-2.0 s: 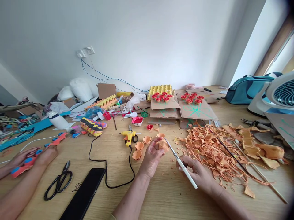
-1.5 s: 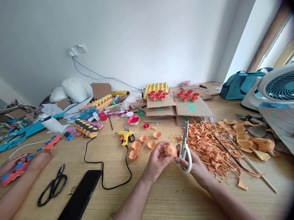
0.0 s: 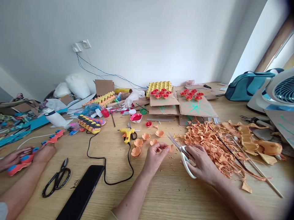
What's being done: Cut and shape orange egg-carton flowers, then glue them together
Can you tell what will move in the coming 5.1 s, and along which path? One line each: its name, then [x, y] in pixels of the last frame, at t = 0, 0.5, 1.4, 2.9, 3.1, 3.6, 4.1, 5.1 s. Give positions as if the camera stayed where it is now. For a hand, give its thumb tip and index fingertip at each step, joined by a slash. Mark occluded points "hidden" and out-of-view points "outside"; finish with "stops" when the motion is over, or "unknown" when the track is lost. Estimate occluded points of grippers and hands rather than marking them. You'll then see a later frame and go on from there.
white-handled scissors: [182, 153] [179, 155] [179, 157] [181, 161] [182, 161] [180, 161] [183, 154] [191, 143]
orange egg-carton flower: [170, 149] [166, 148] [170, 151] [169, 153] [168, 153] [165, 151] [170, 154] [176, 156]
left hand: [169, 148]/[169, 148] [167, 146]/[168, 147] [172, 149]/[173, 150] [171, 152]/[172, 154] [171, 151]/[172, 154] [167, 152]/[167, 154] [169, 151]/[168, 153] [180, 166]/[176, 143]
right hand: [182, 159]/[188, 161] [182, 161]/[182, 157] [180, 163]/[181, 158] [180, 167]/[187, 166] [181, 167]/[186, 167] [180, 166]/[186, 169] [182, 158]/[187, 164] [183, 154]/[182, 147]

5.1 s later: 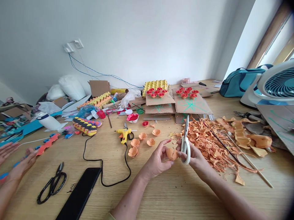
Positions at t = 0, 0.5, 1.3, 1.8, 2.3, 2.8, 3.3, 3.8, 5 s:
white-handled scissors: [186, 141] [185, 143] [179, 152] [175, 157] [175, 157] [176, 157] [176, 158] [176, 158] [188, 145]
orange egg-carton flower: [172, 154] [170, 151] [161, 143] [160, 143] [161, 145] [163, 147] [162, 145] [160, 143] [171, 150]
left hand: [176, 164]/[172, 141] [175, 158]/[170, 140] [165, 150]/[161, 136] [163, 147]/[158, 136] [166, 148]/[161, 142] [169, 150]/[163, 144] [167, 150]/[162, 141] [164, 148]/[159, 138] [175, 157]/[170, 143]
right hand: [178, 152]/[177, 145] [175, 155]/[177, 148] [174, 157]/[177, 161] [172, 161]/[174, 166] [172, 161]/[174, 167] [173, 163]/[174, 165] [173, 162]/[177, 166] [174, 162]/[177, 167] [177, 153]/[179, 149]

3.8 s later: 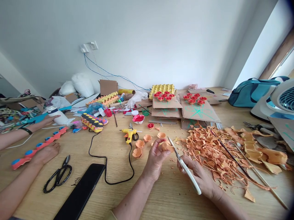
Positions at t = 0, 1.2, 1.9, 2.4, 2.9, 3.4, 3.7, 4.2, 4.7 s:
white-handled scissors: [182, 163] [195, 151] [203, 149] [191, 158] [194, 162] [190, 166] [188, 168] [190, 156] [186, 166]
orange egg-carton flower: [166, 146] [177, 155] [163, 147] [155, 148] [153, 152] stops
left hand: [171, 151]/[165, 141] [181, 163]/[177, 147] [166, 150]/[161, 145] [155, 154]/[158, 153] [149, 167]/[153, 167] [147, 173]/[150, 172] [139, 162]/[142, 161] [165, 140]/[165, 138] [159, 132]/[159, 134]
right hand: [179, 168]/[182, 173] [184, 159]/[185, 155] [194, 153]/[191, 154] [185, 162]/[183, 165] [186, 169]/[189, 168] unknown

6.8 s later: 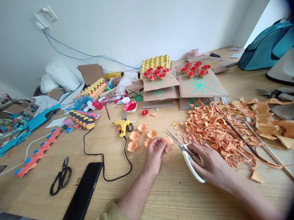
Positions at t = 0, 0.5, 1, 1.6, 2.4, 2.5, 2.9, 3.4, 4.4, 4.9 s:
white-handled scissors: [185, 152] [182, 152] [182, 153] [183, 157] [184, 158] [184, 158] [184, 161] [184, 161] [190, 143] [188, 147]
orange egg-carton flower: [168, 142] [168, 140] [172, 144] [174, 147] [172, 148] [172, 149] [170, 150] [166, 149] [178, 160] [177, 161]
left hand: [167, 142]/[165, 143] [167, 142]/[165, 143] [171, 146]/[170, 146] [172, 147]/[172, 146] [172, 150]/[173, 149] [173, 150]/[174, 150] [173, 152]/[172, 153] [171, 152]/[169, 154] [179, 162]/[177, 162] [181, 159]/[178, 147]
right hand: [187, 159]/[188, 158] [185, 159]/[187, 154] [185, 161]/[186, 155] [184, 164]/[189, 160] [185, 167]/[189, 164] [185, 167]/[189, 164] [186, 169]/[191, 167] [186, 171]/[190, 168] [185, 158]/[185, 154] [183, 161]/[182, 154]

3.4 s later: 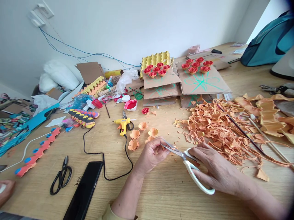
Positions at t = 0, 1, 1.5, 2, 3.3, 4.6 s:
white-handled scissors: [187, 159] [193, 141] [191, 145] [201, 137] [190, 150] [192, 154]
orange egg-carton flower: [168, 147] [180, 159] [179, 159] [184, 147] [171, 131] [174, 137]
left hand: [174, 150]/[171, 153] [182, 160]/[179, 160] [184, 157]/[181, 145] [191, 155]/[183, 136] [174, 137]/[167, 126] [181, 142]/[174, 131]
right hand: [189, 169]/[193, 167] [188, 157]/[188, 152] [186, 159]/[184, 152] [190, 151]/[191, 142] [187, 155]/[188, 160] [188, 160]/[192, 163]

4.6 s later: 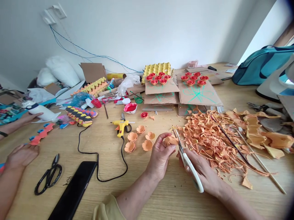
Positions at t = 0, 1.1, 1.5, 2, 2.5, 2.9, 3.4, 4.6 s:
white-handled scissors: [186, 159] [187, 157] [187, 158] [186, 157] [199, 141] [194, 144] [191, 155] [183, 153]
orange egg-carton flower: [171, 141] [169, 139] [168, 138] [167, 137] [179, 145] [179, 155] [172, 148] [170, 145]
left hand: [177, 146]/[171, 136] [175, 144]/[170, 133] [173, 143]/[167, 131] [171, 142]/[166, 129] [184, 154]/[178, 138] [179, 150]/[178, 142] [171, 147]/[173, 136] [169, 143]/[169, 144]
right hand: [182, 164]/[185, 168] [184, 162]/[186, 167] [184, 163]/[187, 168] [184, 162]/[186, 168] [186, 152]/[187, 146] [182, 158]/[185, 150] [192, 148]/[187, 163] [184, 159]/[186, 156]

